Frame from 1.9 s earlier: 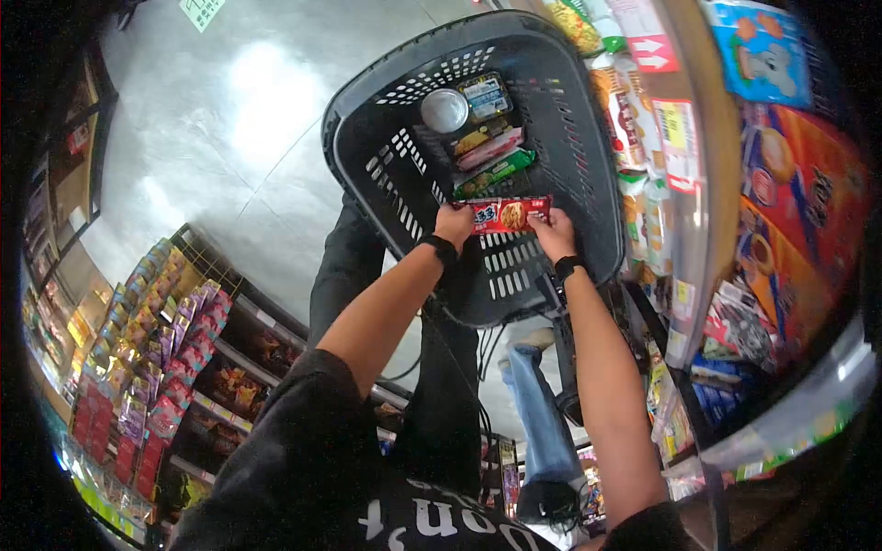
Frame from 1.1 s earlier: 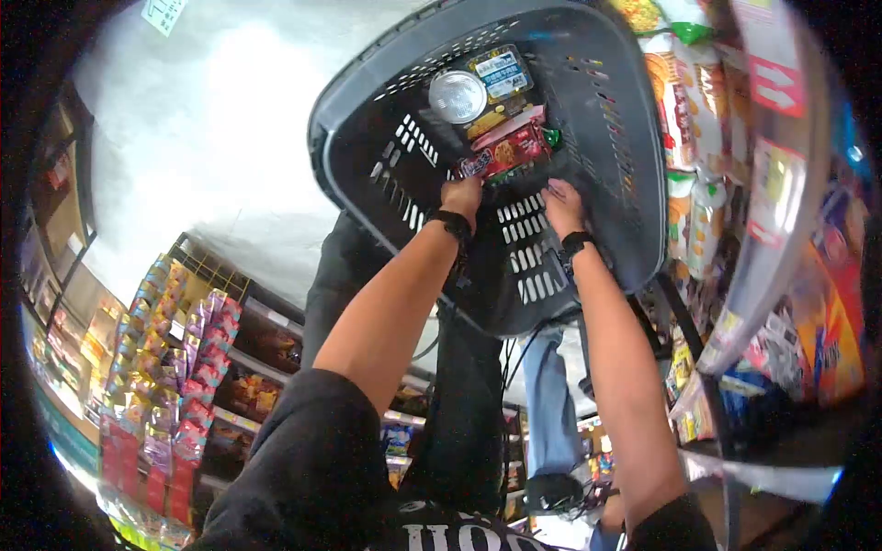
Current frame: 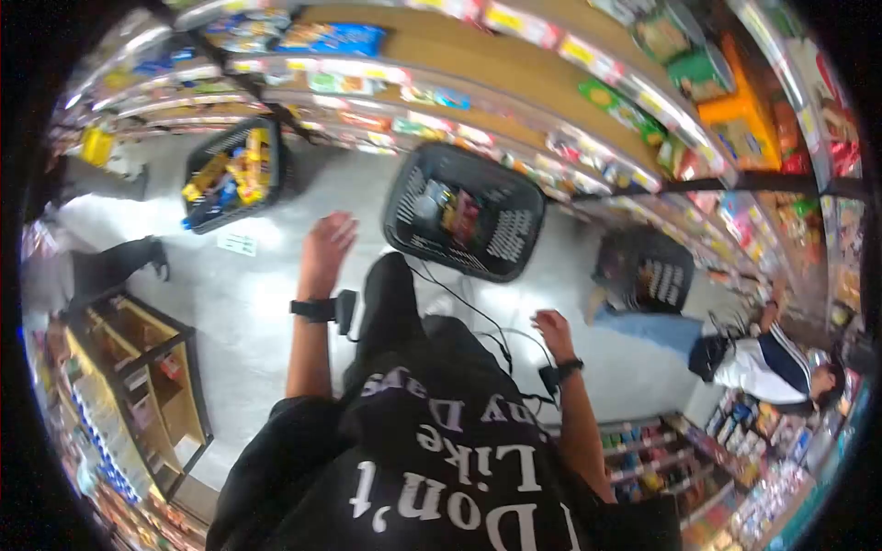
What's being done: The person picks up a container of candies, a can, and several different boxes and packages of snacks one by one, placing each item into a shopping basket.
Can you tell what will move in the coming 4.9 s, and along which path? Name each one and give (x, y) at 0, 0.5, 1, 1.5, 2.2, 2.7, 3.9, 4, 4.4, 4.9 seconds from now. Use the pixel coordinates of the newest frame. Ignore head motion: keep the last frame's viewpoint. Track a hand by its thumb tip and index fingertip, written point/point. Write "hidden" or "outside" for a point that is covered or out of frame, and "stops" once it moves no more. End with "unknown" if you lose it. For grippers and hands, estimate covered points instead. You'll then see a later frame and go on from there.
white biscuit roll pack: (248, 41) (248, 41) (251, 44) (248, 52) (242, 68) (374, 130) (489, 222) (483, 220) (470, 209) hidden
left hand: (320, 222)/(339, 213) (217, 94)/(228, 91) (240, 45)/(231, 38) (244, 43)/(242, 33) (221, 77)/(211, 55) (325, 105)/(337, 78) (489, 194)/(479, 197) (483, 194)/(473, 198) (470, 219)/(474, 217) (468, 238)/(475, 228)
right hand: (537, 317)/(536, 312) (361, 122)/(366, 117) (238, 49)/(257, 47) (241, 48)/(251, 45) (241, 72)/(254, 73) (396, 155)/(420, 131) (499, 234)/(487, 239) (495, 228)/(484, 234) (465, 214)/(462, 216) (470, 226)/(468, 222)

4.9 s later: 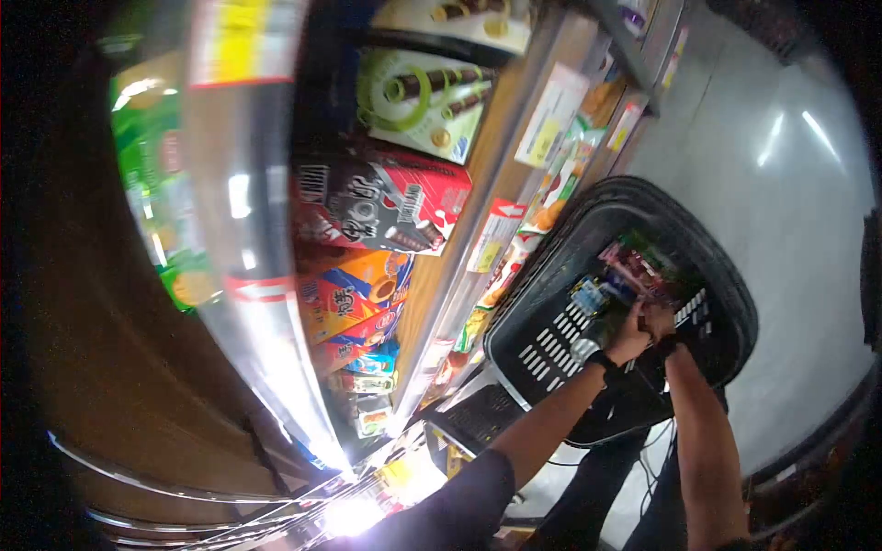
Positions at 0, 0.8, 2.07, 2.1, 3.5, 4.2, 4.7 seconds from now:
cream and blue wafer roll box: (455, 19) (455, 19) (626, 287) (635, 297) (590, 318) (590, 318) hidden
green and blue wafer roll box: (420, 102) (420, 102) (420, 102) (420, 102) (420, 102) (459, 112) (632, 247)
left hand: (651, 334)/(649, 301) (498, 193)/(438, 133) (612, 325)/(600, 281) (621, 330)/(613, 291) (516, 243)/(511, 189) (454, 203)/(448, 162) (603, 296)/(606, 291)
right hand: (646, 295)/(641, 290) (488, 103)/outside (665, 325)/(688, 289) (670, 326)/(683, 302) (595, 116)/(588, 90) (480, 103)/(501, 64) (668, 319)/(680, 275)

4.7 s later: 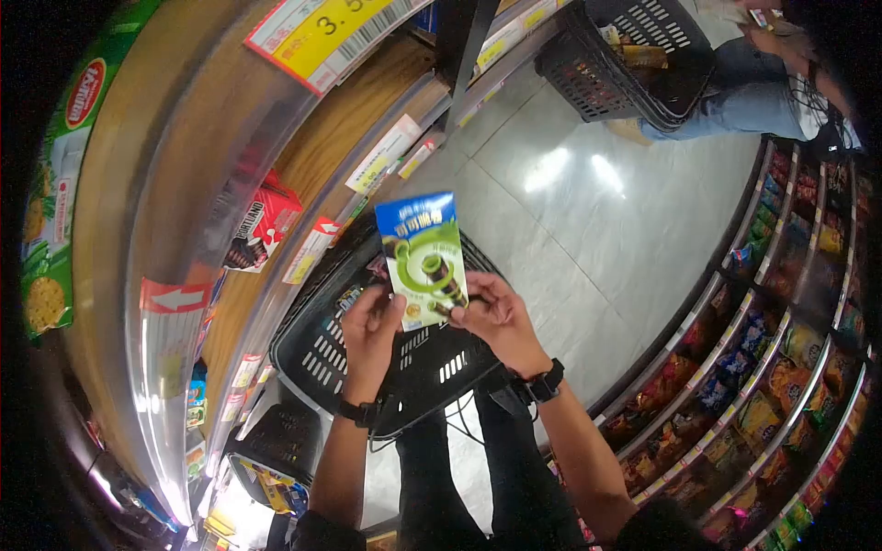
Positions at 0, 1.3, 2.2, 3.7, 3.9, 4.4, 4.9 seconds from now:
green and blue wafer roll box: (423, 259) (399, 292) (382, 304) (382, 304) (382, 304) (382, 304) hidden
red and black snack box: (262, 225) (262, 225) (259, 254) (406, 285) (421, 269) stops
left hand: (400, 298)/(400, 294) (403, 322)/(403, 326) (268, 286)/(244, 259) (413, 320)/(411, 319) (423, 325)/(426, 327) (320, 340)/(320, 331) (203, 361)/(186, 349)
right hand: (457, 310)/(462, 278) (429, 309)/(428, 304) (276, 256)/(271, 211) (418, 306)/(418, 296) (424, 318)/(424, 309) (380, 334)/(375, 327) (214, 323)/(186, 279)

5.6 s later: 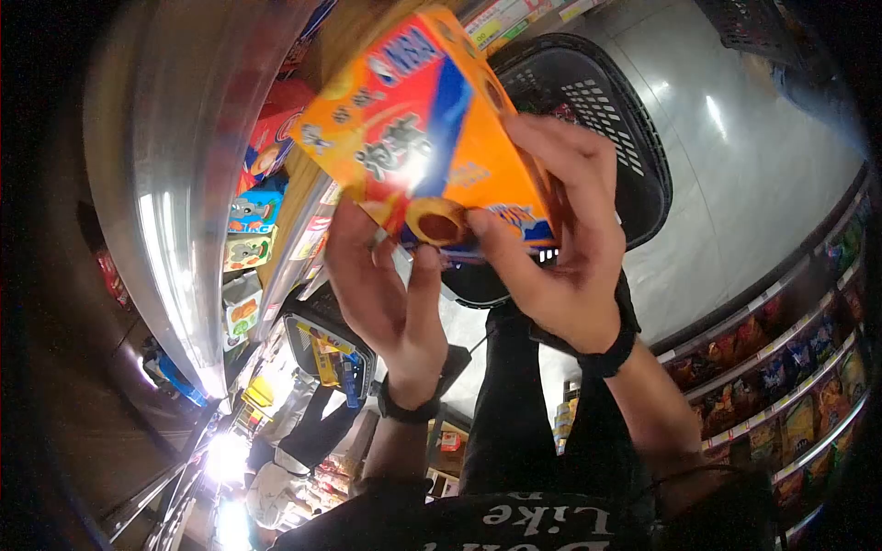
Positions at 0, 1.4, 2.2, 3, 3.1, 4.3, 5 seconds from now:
orange cream puff box: (420, 138) (516, 144) stops
red cream puff box: (273, 134) (273, 134) (273, 134) (505, 183) (520, 181) (559, 126) (559, 126)
blue koala snack pack: (255, 211) (255, 211) (255, 211) (255, 211) (255, 211) (255, 211) (246, 228)
left hand: (429, 244)/(349, 195) (495, 168)/(487, 162) (261, 205)/(236, 192) (509, 237)/(465, 206) (531, 226)/(500, 200) (449, 180)/(463, 175) (258, 260)/(251, 232)
right hand: (492, 217)/(516, 127) (559, 191)/(560, 170) (307, 157)/(279, 125) (532, 226)/(553, 181) (547, 213)/(560, 179) (507, 133)/(501, 125) (270, 223)/(267, 184)

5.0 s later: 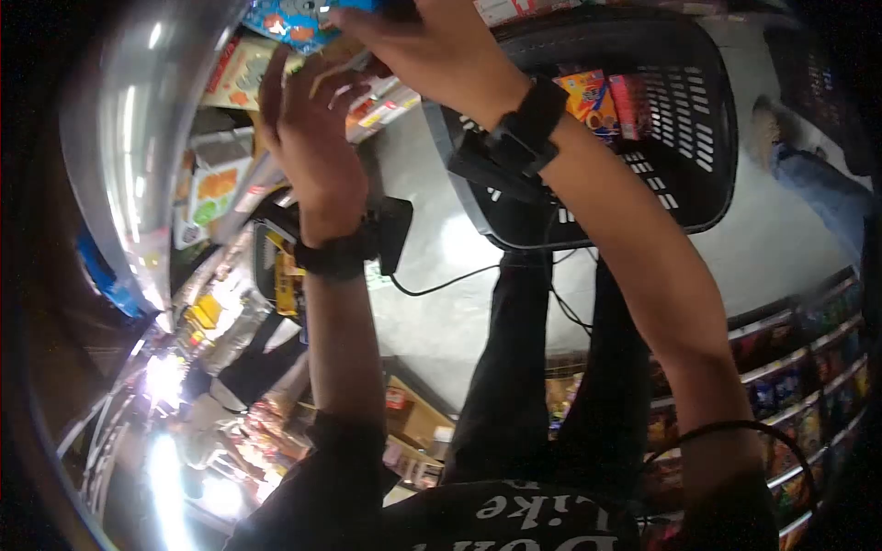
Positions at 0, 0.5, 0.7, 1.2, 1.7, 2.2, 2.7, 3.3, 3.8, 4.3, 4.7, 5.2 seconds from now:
blue koala snack pack: (300, 19) (356, 71) (411, 89) (625, 153) (603, 118) (611, 100) stops
cream koala snack pack: (248, 76) (248, 76) (248, 76) (248, 76) (248, 76) hidden hidden (247, 76) (340, 142) (558, 157) (577, 106) (568, 119)
left hand: (296, 69)/(294, 41) (339, 105)/(316, 72) (379, 139)/(354, 103) (627, 191)/(616, 184) (616, 139)/(600, 138) (613, 186)/(607, 178) (369, 192)/(357, 181) (259, 159)/(250, 123) (383, 260)/(327, 224) (580, 217)/(559, 181) (610, 154)/(595, 130) (518, 152)/(516, 147)
right hand: (353, 14)/outside (365, 17)/(357, 10) (462, 87)/(459, 54) (657, 188)/(654, 189) (624, 154)/(623, 143) (631, 150)/(627, 145) (473, 135)/(460, 124) (287, 116)/(277, 84) (358, 208)/(371, 165) (589, 184)/(591, 174) (620, 144)/(612, 130) (582, 149)/(580, 146)

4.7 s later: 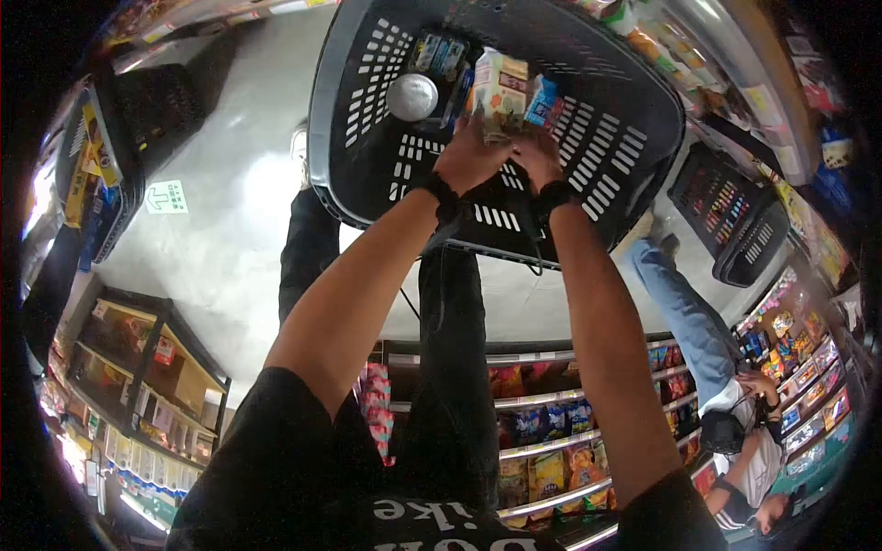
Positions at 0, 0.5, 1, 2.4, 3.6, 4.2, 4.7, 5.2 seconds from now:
white snack bag with green label: hidden hidden hidden (471, 176) (448, 55) (453, 61) (355, 93) (355, 93)
left hand: (509, 157)/(506, 126) (427, 102)/(419, 96) unknown
right hand: (510, 151)/(510, 135) (485, 137)/(484, 133) unknown

